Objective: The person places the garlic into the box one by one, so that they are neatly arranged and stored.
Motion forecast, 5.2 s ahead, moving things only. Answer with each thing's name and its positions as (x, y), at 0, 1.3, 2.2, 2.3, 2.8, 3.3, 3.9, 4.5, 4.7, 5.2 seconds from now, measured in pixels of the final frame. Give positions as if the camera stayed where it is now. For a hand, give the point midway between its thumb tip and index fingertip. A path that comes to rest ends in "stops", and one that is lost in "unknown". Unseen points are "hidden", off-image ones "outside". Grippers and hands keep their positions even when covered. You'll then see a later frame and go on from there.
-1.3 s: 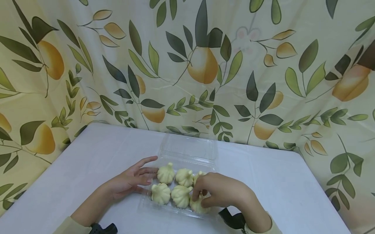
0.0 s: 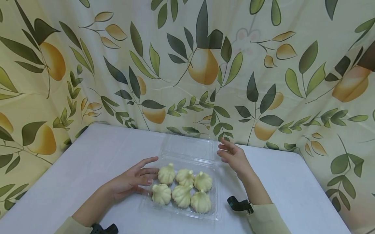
right hand: (226, 145) (224, 150) (226, 146) (227, 147) (228, 152) (229, 157) (231, 170) (230, 173) stops

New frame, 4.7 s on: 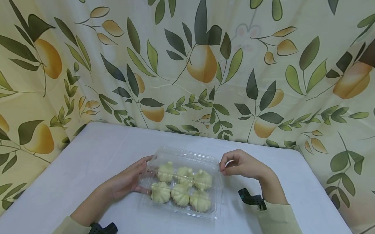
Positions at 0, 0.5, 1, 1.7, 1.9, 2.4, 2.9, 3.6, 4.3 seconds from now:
left hand: (159, 159) (160, 162) (161, 167) (161, 167) (161, 167) (161, 167) (152, 184) (154, 204) (155, 204)
right hand: (230, 172) (229, 171) (227, 168) (238, 185) (231, 200) (223, 218) (220, 220) (223, 217) (224, 218)

